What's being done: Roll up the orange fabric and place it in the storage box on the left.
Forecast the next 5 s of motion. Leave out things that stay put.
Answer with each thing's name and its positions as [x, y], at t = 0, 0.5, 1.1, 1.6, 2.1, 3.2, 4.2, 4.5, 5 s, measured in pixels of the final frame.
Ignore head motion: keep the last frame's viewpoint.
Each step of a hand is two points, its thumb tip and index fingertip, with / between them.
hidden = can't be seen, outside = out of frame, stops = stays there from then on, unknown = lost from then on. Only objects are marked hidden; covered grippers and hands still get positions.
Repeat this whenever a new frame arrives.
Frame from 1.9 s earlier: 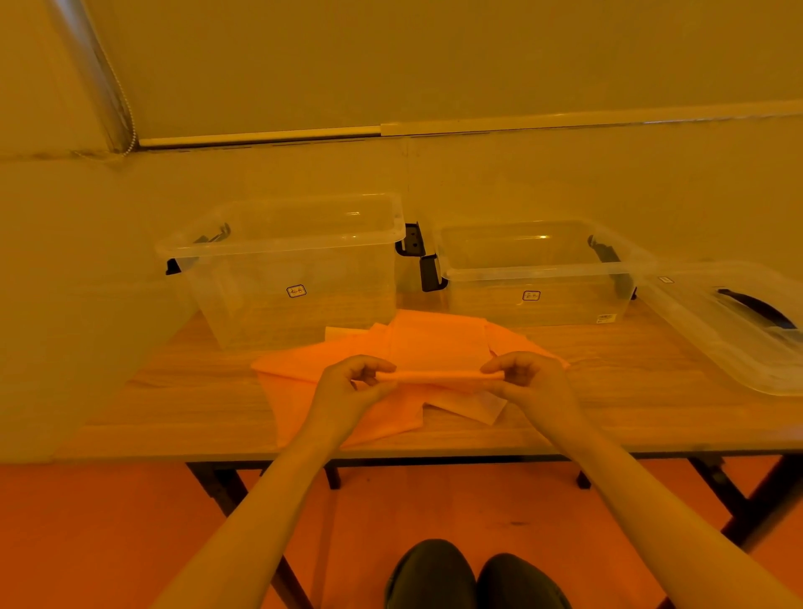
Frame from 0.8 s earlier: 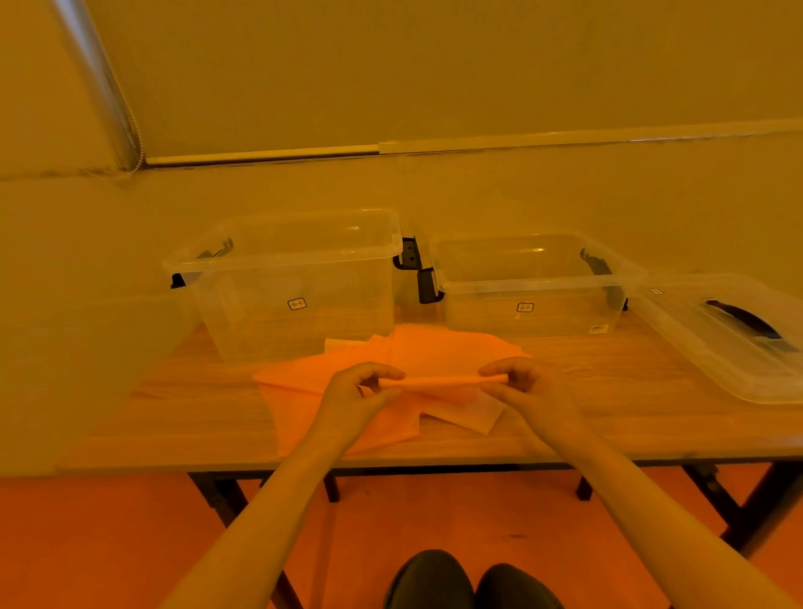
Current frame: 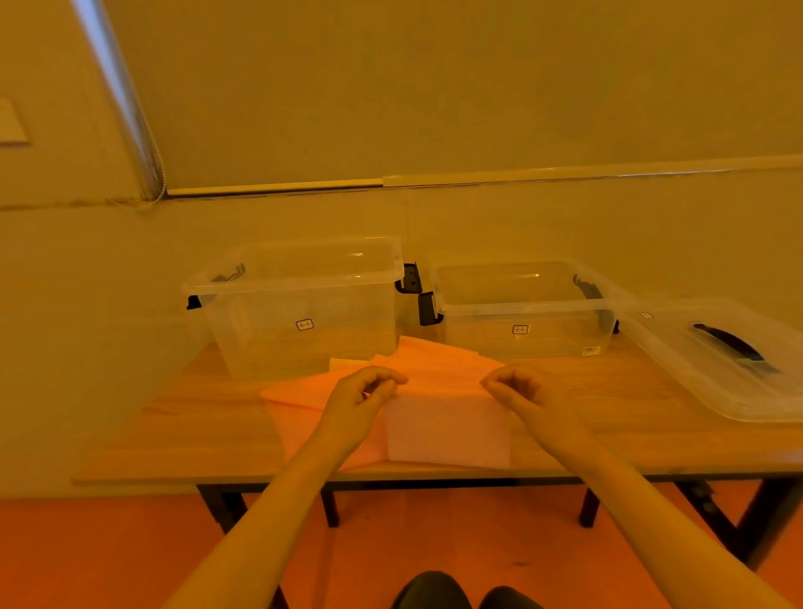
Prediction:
orange fabric strip: [447, 414] [450, 420] [446, 396] [445, 374] [443, 385] [447, 393] stops
left hand: [394, 379]/[407, 376] [400, 391]/[406, 383] [396, 358]/[390, 354] [399, 339]/[405, 329] [399, 352]/[402, 339] [406, 360]/[406, 346] [409, 362]/[412, 349] stops
right hand: [487, 382]/[482, 381] [481, 390]/[482, 386] [477, 364]/[477, 353] [469, 340]/[470, 331] [467, 352]/[467, 339] [467, 363]/[467, 351] stops

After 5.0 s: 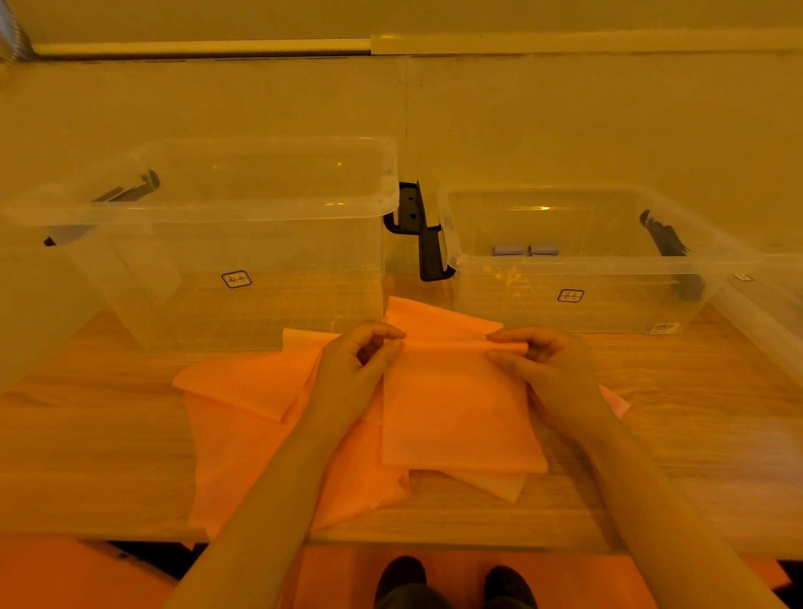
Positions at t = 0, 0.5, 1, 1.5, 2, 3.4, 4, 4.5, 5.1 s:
orange fabric strip: [458, 397] [459, 396] [458, 392] [456, 390] [456, 387] [453, 377] stops
right hand: [489, 355]/[489, 337] [491, 351]/[493, 338] [489, 351]/[493, 336] [490, 351]/[494, 340] [490, 355]/[492, 339] [498, 344]/[508, 329] [497, 345]/[503, 332] [494, 348]/[500, 338] [500, 346]/[499, 329]

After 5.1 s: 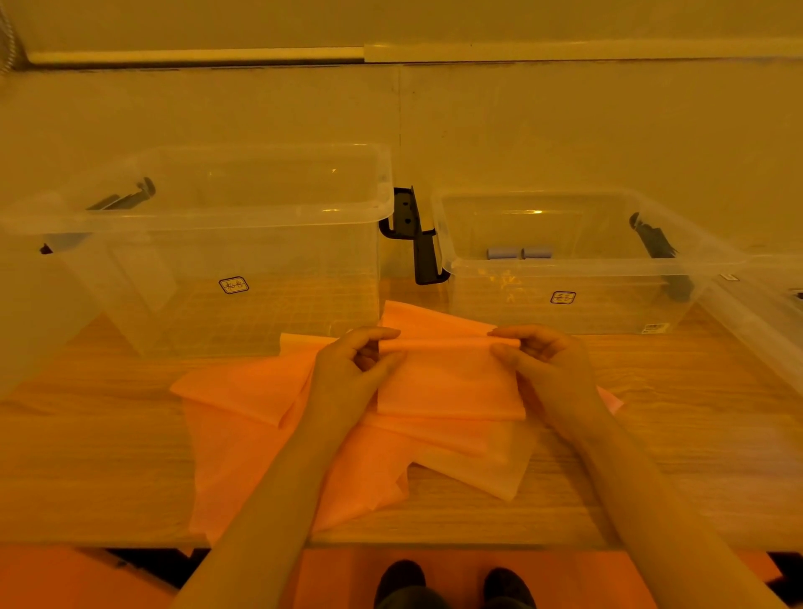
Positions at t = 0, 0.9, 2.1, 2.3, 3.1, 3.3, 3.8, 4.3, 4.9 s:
orange fabric strip: [449, 374] [447, 370] [444, 367] [445, 367] [442, 368] [446, 367] [444, 362] [449, 361] [450, 357]
left hand: [398, 350]/[399, 329] [395, 349]/[392, 323] [387, 337]/[384, 316] [388, 339]/[388, 320] [386, 337]/[390, 324] [391, 342]/[392, 326] [391, 341]/[389, 327] [396, 354]/[399, 333] [402, 357]/[401, 329]

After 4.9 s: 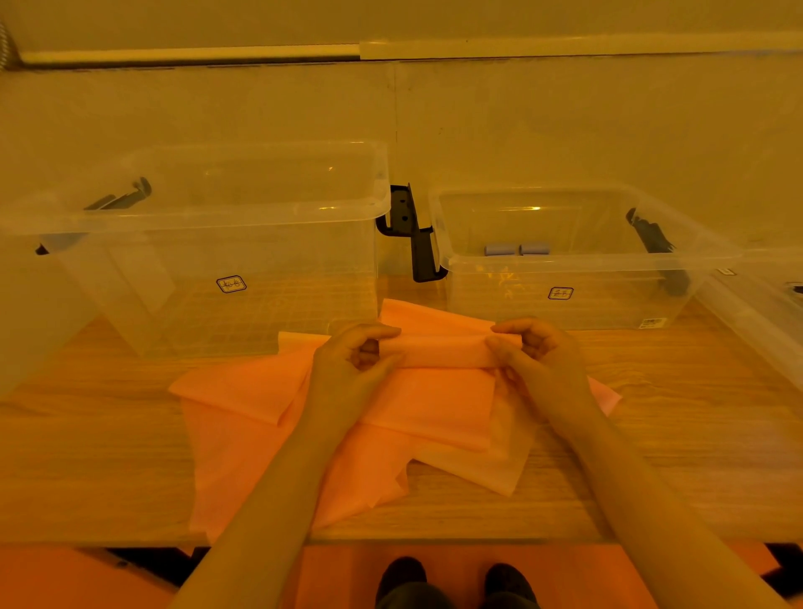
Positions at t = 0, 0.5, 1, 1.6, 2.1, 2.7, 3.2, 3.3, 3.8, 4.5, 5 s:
left hand: [400, 354]/[399, 325] [389, 339]/[388, 326] [394, 345]/[393, 334] [391, 340]/[390, 321] [399, 348]/[394, 326] [393, 342]/[390, 323] [391, 339]/[390, 320] [392, 341]/[393, 322] [391, 340]/[390, 328] [394, 343]/[391, 327] [389, 331]/[388, 312]
right hand: [491, 337]/[491, 327] [482, 348]/[487, 335] [489, 341]/[492, 328] [485, 353]/[492, 328] [493, 339]/[494, 326] [488, 343]/[490, 335] [485, 351]/[491, 325] [488, 343]/[495, 324] [489, 339]/[491, 325] [488, 343]/[498, 319] [492, 344]/[504, 314]

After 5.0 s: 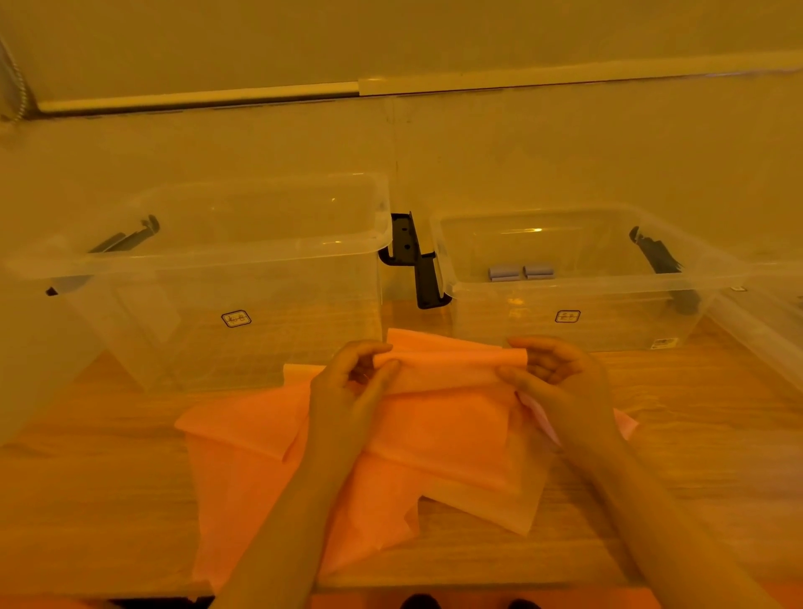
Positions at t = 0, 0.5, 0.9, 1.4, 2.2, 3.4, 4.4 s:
orange fabric strip: [449, 370] [448, 376] [449, 377] [453, 385] [448, 390] [451, 398] [446, 398]
right hand: [499, 372]/[510, 341] [501, 369]/[507, 344] [502, 366]/[508, 347] [504, 367]/[507, 347] [501, 373]/[502, 342] [501, 367]/[505, 344] [494, 375]/[497, 354]

